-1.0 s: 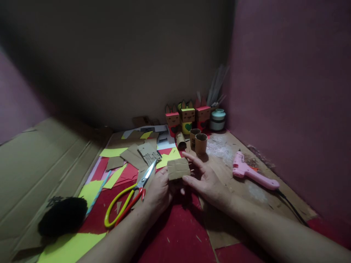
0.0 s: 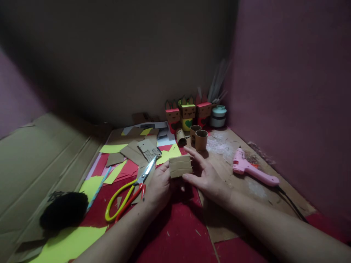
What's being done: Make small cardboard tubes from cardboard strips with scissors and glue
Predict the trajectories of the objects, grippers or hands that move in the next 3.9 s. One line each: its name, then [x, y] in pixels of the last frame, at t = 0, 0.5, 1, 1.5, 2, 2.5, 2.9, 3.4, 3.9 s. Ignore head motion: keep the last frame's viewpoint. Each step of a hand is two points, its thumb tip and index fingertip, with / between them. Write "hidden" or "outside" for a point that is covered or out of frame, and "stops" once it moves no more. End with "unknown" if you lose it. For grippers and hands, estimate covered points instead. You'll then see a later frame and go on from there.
brown corrugated cardboard strip: [180, 167] [180, 167] [183, 165] [182, 164] [180, 167] [185, 164] [188, 161] [189, 164] [189, 166]
left hand: [186, 167]/[189, 166] [178, 164]/[183, 160] [182, 167]/[187, 160] [180, 168]/[180, 158] [179, 167]/[172, 153] [179, 165]/[178, 158] [183, 170]/[184, 170] [184, 172]/[185, 170] [187, 172]/[184, 178]
right hand: [183, 177]/[182, 148] [182, 177]/[181, 148] [185, 167]/[181, 153] [186, 165]/[187, 154] [186, 167]/[189, 159] [190, 164]/[193, 149] [194, 158]/[195, 149] [191, 162]/[193, 152] [190, 164]/[193, 159]

